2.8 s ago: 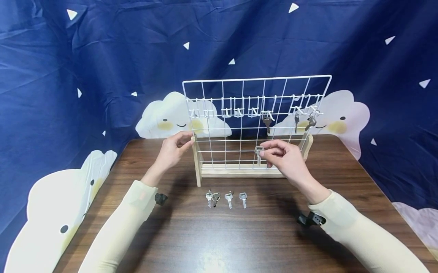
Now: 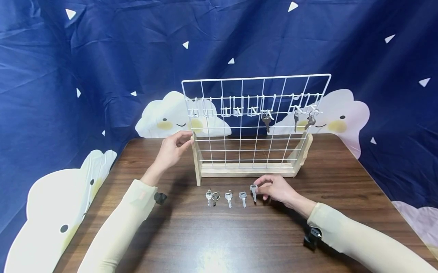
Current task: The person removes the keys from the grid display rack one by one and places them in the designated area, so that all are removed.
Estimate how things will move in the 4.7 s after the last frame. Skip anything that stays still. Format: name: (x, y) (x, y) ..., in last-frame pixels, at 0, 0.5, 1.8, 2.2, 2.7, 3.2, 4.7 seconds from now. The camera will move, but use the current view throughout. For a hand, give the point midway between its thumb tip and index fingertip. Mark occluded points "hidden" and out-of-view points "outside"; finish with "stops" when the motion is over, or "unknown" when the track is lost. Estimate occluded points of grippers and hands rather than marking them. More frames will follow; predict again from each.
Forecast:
right hand: (260, 188) (258, 193) (266, 184) (267, 176) (269, 166) (272, 155) (273, 132)

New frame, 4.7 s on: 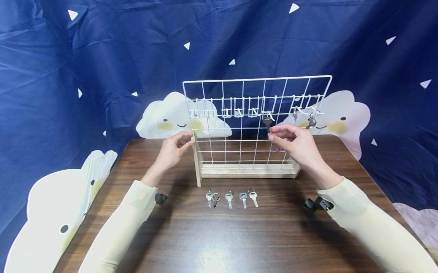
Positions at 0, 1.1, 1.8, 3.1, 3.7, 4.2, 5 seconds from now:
silver key with ring: (268, 123) (268, 123) (268, 124) (270, 130) (274, 133) (277, 135) (275, 150)
right hand: (274, 133) (277, 125) (271, 122) (277, 129) (282, 132) (284, 135) (282, 147)

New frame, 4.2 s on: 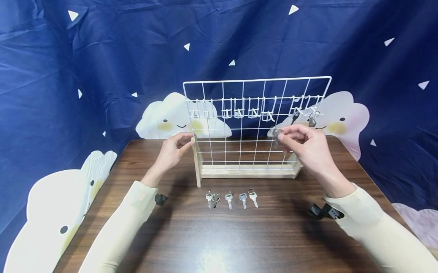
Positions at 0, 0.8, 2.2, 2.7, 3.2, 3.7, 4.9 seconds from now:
silver key with ring: (276, 136) (275, 151) (270, 174) (268, 183) (265, 192) (266, 195) (265, 197)
right hand: (284, 136) (281, 147) (276, 170) (274, 180) (272, 188) (271, 192) (275, 190)

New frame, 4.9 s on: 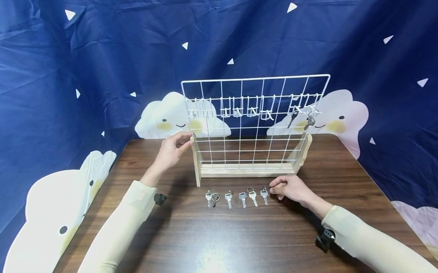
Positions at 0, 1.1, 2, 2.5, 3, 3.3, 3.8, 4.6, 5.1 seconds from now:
right hand: (274, 188) (281, 166) (290, 144) (295, 133) (298, 123) (299, 121) (297, 120) (299, 119) (301, 120)

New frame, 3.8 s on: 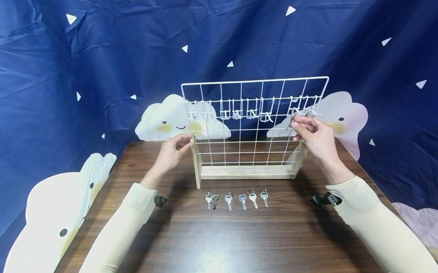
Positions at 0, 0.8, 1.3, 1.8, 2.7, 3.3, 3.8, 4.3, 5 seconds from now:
silver square-headed key: (290, 121) (290, 122) (291, 122) (295, 125) (301, 128) (298, 139) (290, 150) (286, 161) (283, 174)
right hand: (296, 121) (299, 121) (300, 122) (302, 124) (308, 127) (305, 139) (297, 149) (292, 158) (288, 170)

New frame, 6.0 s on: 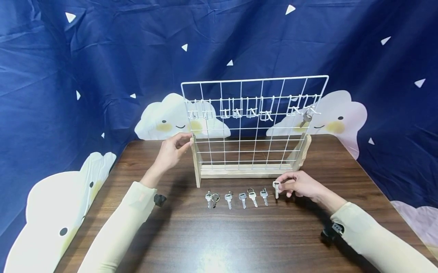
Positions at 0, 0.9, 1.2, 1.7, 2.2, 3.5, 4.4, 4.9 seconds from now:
right hand: (282, 186) (282, 192) (282, 191) (285, 188) (288, 179) (301, 151) (315, 129) (314, 121)

